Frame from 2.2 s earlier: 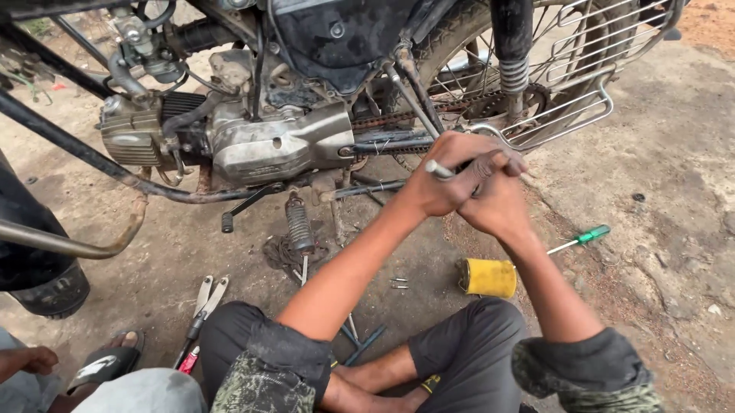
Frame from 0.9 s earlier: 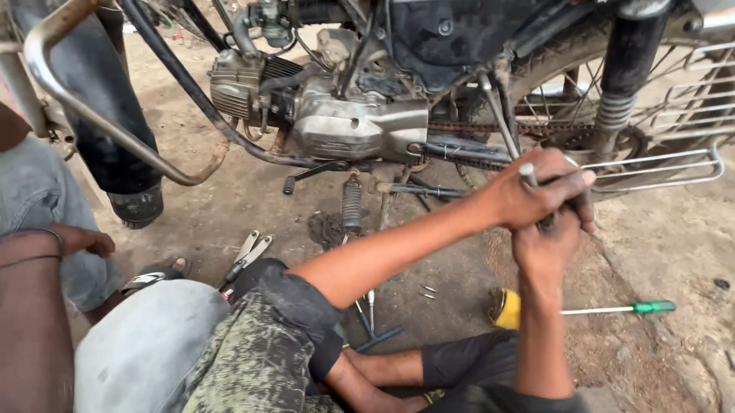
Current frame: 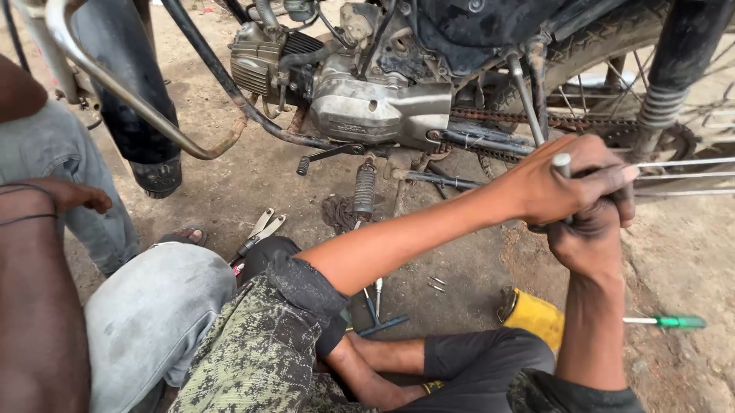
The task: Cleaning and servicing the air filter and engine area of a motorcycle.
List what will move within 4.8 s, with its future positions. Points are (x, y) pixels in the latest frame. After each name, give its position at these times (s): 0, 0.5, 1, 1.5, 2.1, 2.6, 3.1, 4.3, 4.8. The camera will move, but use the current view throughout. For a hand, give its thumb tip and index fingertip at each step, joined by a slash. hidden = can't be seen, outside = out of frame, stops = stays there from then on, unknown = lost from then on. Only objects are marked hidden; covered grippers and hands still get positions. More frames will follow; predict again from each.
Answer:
steel T-handle socket wrench: (534, 124) (530, 134) (381, 200) (363, 162) (357, 146) (323, 126) (328, 113) (347, 126) (346, 124)
left hand: (634, 172)/(619, 211) (583, 235)/(591, 181) (378, 134)/(385, 124) (361, 104)/(365, 92) (358, 92)/(362, 84) (363, 205)/(343, 192) (295, 159)/(295, 172) (380, 185)/(371, 167) (347, 175)/(353, 174)
right hand: (546, 206)/(543, 192) (560, 214)/(578, 193) (364, 245)/(364, 229) (336, 202)/(360, 179) (326, 180)/(343, 158) (320, 185)/(328, 169) (336, 189)/(346, 176) (344, 181)/(339, 165) (343, 185)/(341, 174)

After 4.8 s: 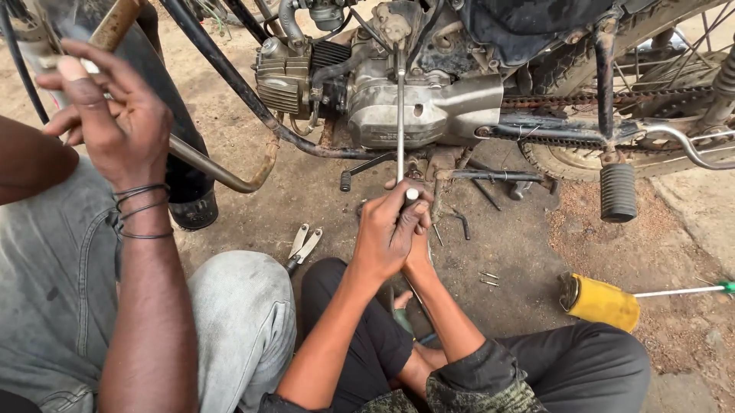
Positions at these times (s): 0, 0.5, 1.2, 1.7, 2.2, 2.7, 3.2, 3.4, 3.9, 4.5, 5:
steel T-handle socket wrench: (401, 138) (405, 137) (400, 140) (413, 170) (457, 202) (460, 220) (476, 250) (452, 297) (450, 271) (469, 279) (469, 279)
green-handled screwdriver: hidden hidden hidden hidden hidden hidden (656, 246) (656, 246) (621, 239) (571, 210) (588, 89)
left hand: (424, 200)/(428, 197) (378, 189)/(387, 188) (459, 213)/(420, 161) (455, 267)/(438, 194) (460, 314)/(476, 280) (491, 222)/(456, 159) (485, 278)/(459, 254) (464, 283)/(456, 261) (451, 259)/(446, 251) (541, 151)/(549, 159) (571, 58)/(578, 52)
right hand: (397, 202)/(390, 190) (392, 205)/(395, 176) (406, 196)/(388, 183) (408, 250)/(420, 213) (454, 292)/(456, 269) (443, 287)/(450, 271) (456, 309)/(467, 290) (473, 321)/(482, 298) (645, 237)/(623, 236) (593, 253)/(578, 221) (590, 110)/(604, 81)

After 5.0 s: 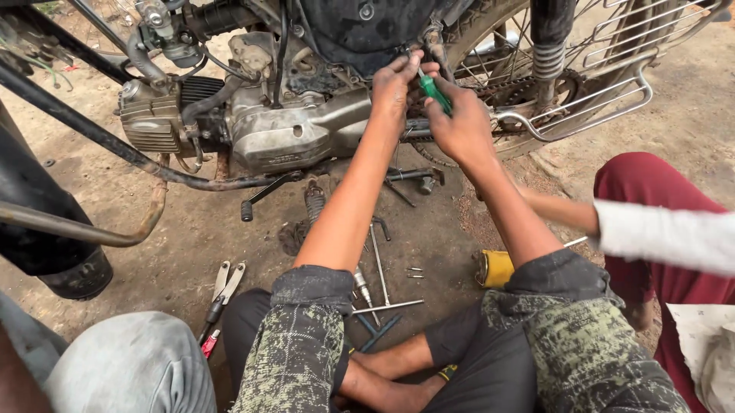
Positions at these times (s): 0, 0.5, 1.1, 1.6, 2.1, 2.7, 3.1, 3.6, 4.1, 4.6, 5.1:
green-handled screwdriver: (425, 83) (414, 68) (417, 69) (410, 62) (417, 86) (417, 76) (420, 85) (421, 72) (422, 75) (415, 78) (411, 77)
left hand: (416, 56)/(424, 51) (402, 53)/(418, 46) (424, 63)/(435, 69) (408, 56)/(422, 45) (406, 71)/(418, 56) (409, 72)/(417, 55) (413, 66)/(420, 60) (423, 65)/(429, 66) (416, 66)/(429, 53) (407, 73)/(414, 49) (408, 71)/(412, 50)
right hand: (429, 101)/(436, 73) (422, 70)/(419, 79) (415, 82)/(431, 67) (433, 92)/(432, 69) (430, 98)/(421, 110) (429, 91)/(423, 103) (415, 110)/(449, 74) (441, 112)/(445, 100) (431, 103)/(438, 81) (416, 111)/(424, 105) (423, 96)/(426, 104)

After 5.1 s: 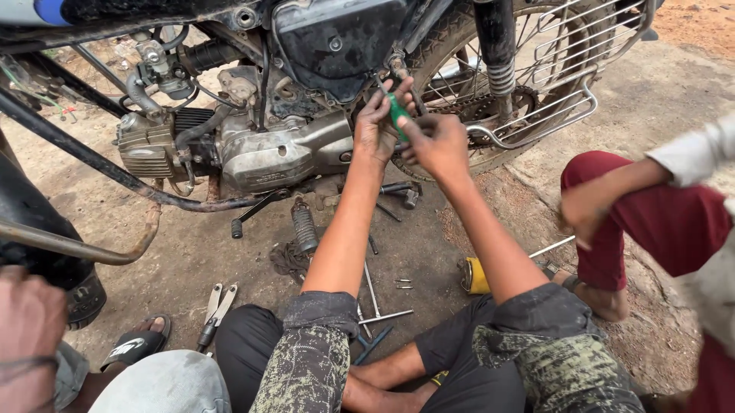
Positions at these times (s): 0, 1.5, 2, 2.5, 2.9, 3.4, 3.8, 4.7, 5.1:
green-handled screwdriver: (392, 102) (402, 104) (397, 115) (402, 116) (393, 123) (347, 60) (338, 43) (324, 39) (324, 20)
left hand: (390, 98)/(393, 79) (399, 86)/(405, 90) (393, 95)/(401, 98) (397, 98)/(408, 100) (389, 107)/(399, 108) (336, 48)/(356, 41) (326, 27)/(348, 26) (315, 21)/(339, 21) (312, 14)/(334, 21)

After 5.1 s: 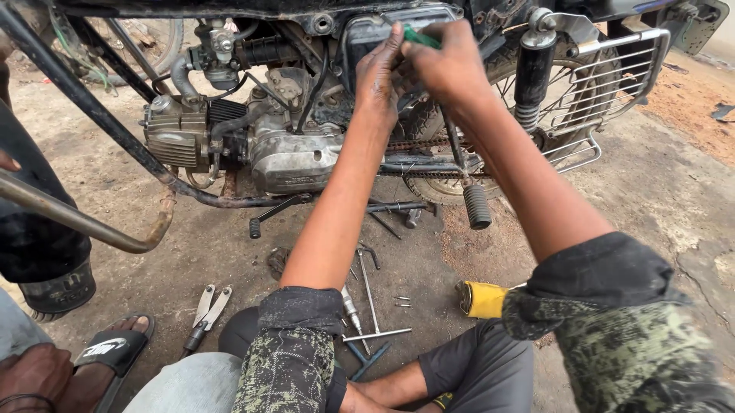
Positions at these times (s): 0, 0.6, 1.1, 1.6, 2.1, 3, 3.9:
left hand: (396, 27)/(410, 38) (400, 34)/(411, 41) (397, 27)/(408, 23) (403, 35)/(414, 30) (403, 31)/(415, 24) (403, 30)/(425, 33) (413, 35)/(420, 32)
right hand: (409, 37)/(423, 36) (415, 68)/(438, 55) (418, 74)/(421, 36) (423, 71)/(431, 46) (442, 71)/(431, 36) (430, 74)/(433, 52) (425, 81)/(422, 50)

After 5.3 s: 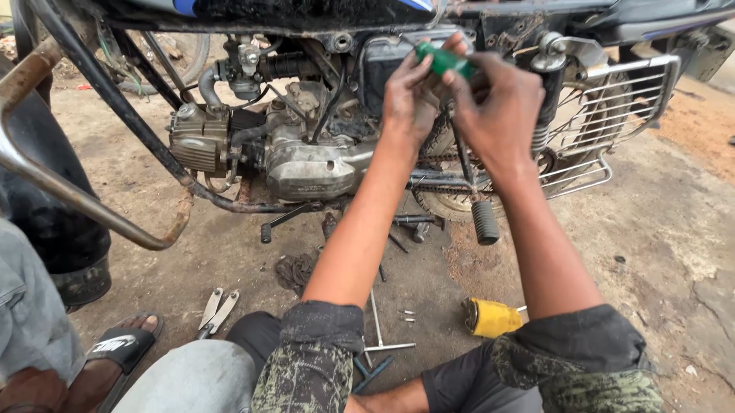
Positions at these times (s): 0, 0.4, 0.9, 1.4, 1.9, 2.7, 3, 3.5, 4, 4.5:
green-handled screwdriver: (428, 54) (428, 54) (430, 54) (431, 60) (436, 62) (434, 65) (440, 80) (483, 154) (480, 147) (477, 145)
left hand: (428, 57)/(438, 43) (429, 55)/(435, 45) (428, 54)/(438, 44) (431, 61)/(439, 43) (432, 63)/(433, 46) (428, 60)/(433, 43) (435, 77)/(430, 56) (483, 144)/(479, 153) (477, 134)/(471, 146) (474, 134)/(469, 147)
right hand: (452, 77)/(464, 60) (453, 80)/(465, 51) (443, 77)/(468, 41) (451, 87)/(464, 65) (457, 86)/(468, 64) (452, 97)/(450, 68) (467, 106)/(459, 93) (493, 171)/(501, 155) (490, 159)/(498, 146) (488, 161)/(494, 143)

